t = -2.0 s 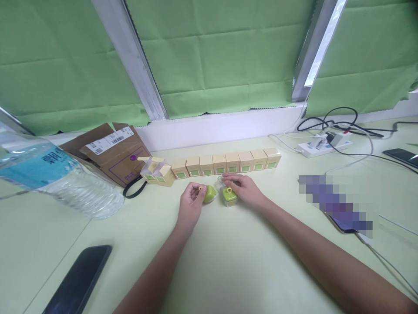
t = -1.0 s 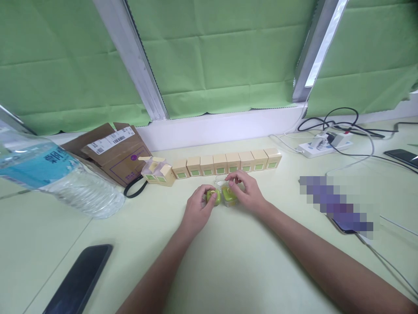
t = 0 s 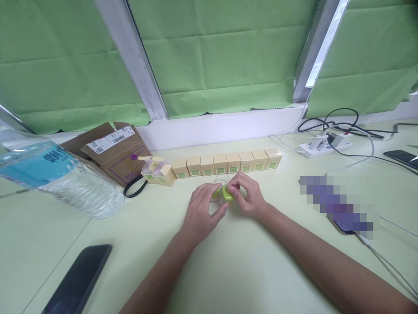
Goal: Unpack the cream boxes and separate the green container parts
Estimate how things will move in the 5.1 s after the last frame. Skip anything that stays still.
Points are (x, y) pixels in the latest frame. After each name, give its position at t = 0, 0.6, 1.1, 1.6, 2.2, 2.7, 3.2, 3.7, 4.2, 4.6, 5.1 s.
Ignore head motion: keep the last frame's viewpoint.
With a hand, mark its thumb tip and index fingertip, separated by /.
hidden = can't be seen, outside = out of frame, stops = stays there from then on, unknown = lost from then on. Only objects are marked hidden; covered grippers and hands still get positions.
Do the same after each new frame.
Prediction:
green lid with gold loop: (227, 193) (220, 197) (213, 190) (213, 193) (219, 198) (217, 197) (207, 191) (217, 198) (225, 205) stops
clear plastic container base: (228, 200) (220, 204) (220, 195) (223, 192) (228, 197) (226, 196) (229, 182) (229, 180) stops
white inner cream cup: hidden hidden hidden (220, 192) (227, 198) (225, 197) (214, 194) hidden hidden hidden hidden
left hand: (224, 204)/(223, 186) (224, 204)/(224, 190) (214, 198)/(210, 187) (217, 201)/(209, 193) (213, 198)/(214, 198) (208, 196)/(209, 194) (198, 189)/(199, 188) (209, 194)/(211, 195) (221, 203)/(224, 201) (220, 201)/(222, 202) (219, 200)/(220, 199)
right hand: (231, 187)/(231, 193) (227, 191)/(223, 189) (226, 193)/(222, 184) (220, 201)/(215, 183) (219, 208)/(213, 190) (220, 208)/(216, 189) (237, 179)/(230, 173) (237, 174)/(236, 177) (236, 179)/(232, 176) (224, 200)/(220, 198) (219, 206)/(219, 199)

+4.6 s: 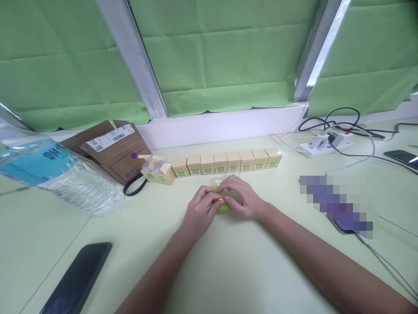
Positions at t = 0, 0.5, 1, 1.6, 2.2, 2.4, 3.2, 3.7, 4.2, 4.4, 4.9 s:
green lid with gold loop: (223, 205) (223, 202) (223, 199) (224, 191) (227, 191) (227, 191) (228, 188) stops
left hand: (220, 199)/(222, 200) (219, 198)/(220, 198) (218, 195)/(218, 193) (213, 193)/(212, 188) (214, 199)/(217, 185) (216, 199)/(218, 186) (225, 223)/(222, 232) (224, 210)/(217, 223) (211, 192)/(208, 180) (214, 194)/(210, 190) (214, 192)/(202, 189)
right hand: (224, 199)/(220, 197) (219, 205)/(219, 198) (221, 195)/(221, 195) (226, 186)/(227, 188) (226, 186)/(226, 185) (228, 183)/(226, 185) (217, 216)/(234, 223) (222, 205)/(235, 215) (225, 186)/(219, 180) (223, 190)/(217, 185) (222, 189)/(219, 183)

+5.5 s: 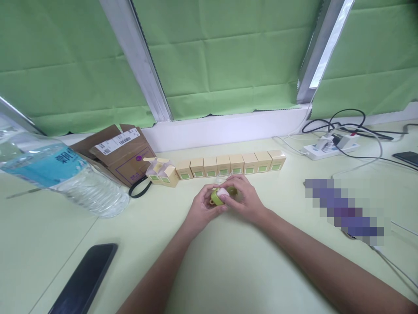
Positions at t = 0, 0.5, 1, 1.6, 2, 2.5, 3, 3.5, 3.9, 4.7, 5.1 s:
green lid with gold loop: (216, 198) (217, 204) (221, 210) (225, 203) hidden hidden hidden hidden hidden hidden hidden
white inner cream cup: (222, 194) (222, 196) (226, 203) (232, 199) (233, 200) (235, 202) stops
left hand: (229, 208)/(221, 190) (217, 193)/(219, 189) (224, 195)/(222, 189) (230, 195)/(226, 189) (229, 197)/(228, 191) (229, 198)/(230, 192) (229, 199)/(232, 194) stops
right hand: (221, 196)/(221, 189) (218, 201)/(216, 190) (221, 204)/(219, 192) (226, 203)/(225, 190) (227, 206)/(225, 191) (229, 208)/(228, 195) (232, 207)/(228, 198) (231, 205)/(230, 198) (230, 209)/(224, 195) (233, 206)/(227, 196) (233, 207)/(227, 197)

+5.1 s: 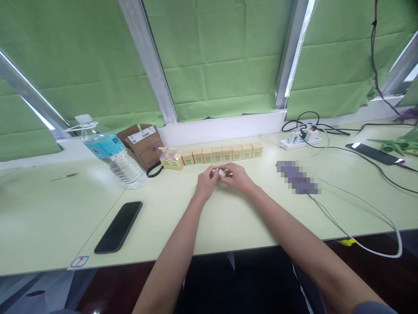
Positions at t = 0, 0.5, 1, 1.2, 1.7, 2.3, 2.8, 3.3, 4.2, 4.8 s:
white inner cream cup: (222, 173) (221, 173) (221, 175) (221, 175) (222, 172) (223, 169) (222, 169) (225, 167) (233, 169) (230, 174)
left hand: (218, 170)/(221, 170) (219, 170)/(221, 170) (218, 172)/(222, 171) (219, 173)/(223, 170) (219, 169)/(221, 170) (223, 177)/(222, 165) (221, 176)/(223, 166) (219, 175)/(217, 164) (216, 175)/(214, 164) (216, 179)/(215, 171)
right hand: (220, 176)/(217, 170) (218, 177)/(216, 170) (221, 177)/(217, 173) (221, 177)/(219, 173) (220, 175)/(220, 170) (221, 171)/(221, 166) (221, 171)/(221, 167) (223, 169)/(223, 164) (232, 173)/(229, 166) (228, 175)/(228, 172)

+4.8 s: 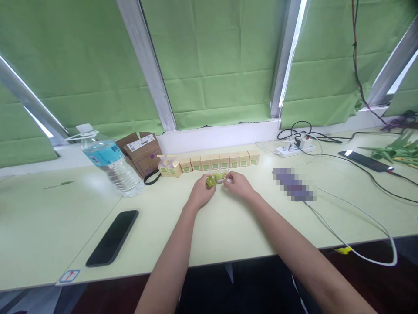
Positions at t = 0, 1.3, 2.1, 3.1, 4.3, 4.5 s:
left hand: (214, 186)/(213, 178) (216, 187)/(213, 178) (213, 179)/(212, 169) (216, 176)/(217, 172) (216, 179)/(218, 173) (216, 180)/(217, 175)
right hand: (226, 182)/(226, 179) (222, 183)/(223, 176) (222, 178)/(221, 169) (217, 181)/(215, 171) (221, 182)/(215, 176) (221, 182)/(215, 177)

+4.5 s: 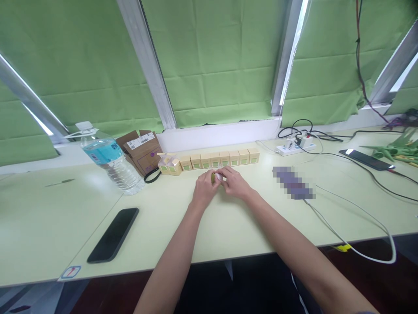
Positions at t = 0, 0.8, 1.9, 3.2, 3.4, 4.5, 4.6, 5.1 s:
white inner cream cup: (219, 177) (220, 177) (228, 170) (232, 179) (234, 178) hidden hidden hidden
left hand: (216, 178)/(217, 173) (217, 177)/(220, 173) (209, 172)/(211, 170) (209, 172)/(212, 171) (209, 172)/(212, 171) (217, 177)/(218, 173) (219, 177)/(218, 173) (220, 184)/(218, 171)
right hand: (221, 180)/(215, 175) (221, 180)/(218, 176) (228, 173)/(225, 166) (229, 181)/(231, 179) (234, 179)/(235, 177) (219, 180)/(218, 180) (219, 180)/(217, 179) (223, 174)/(219, 175)

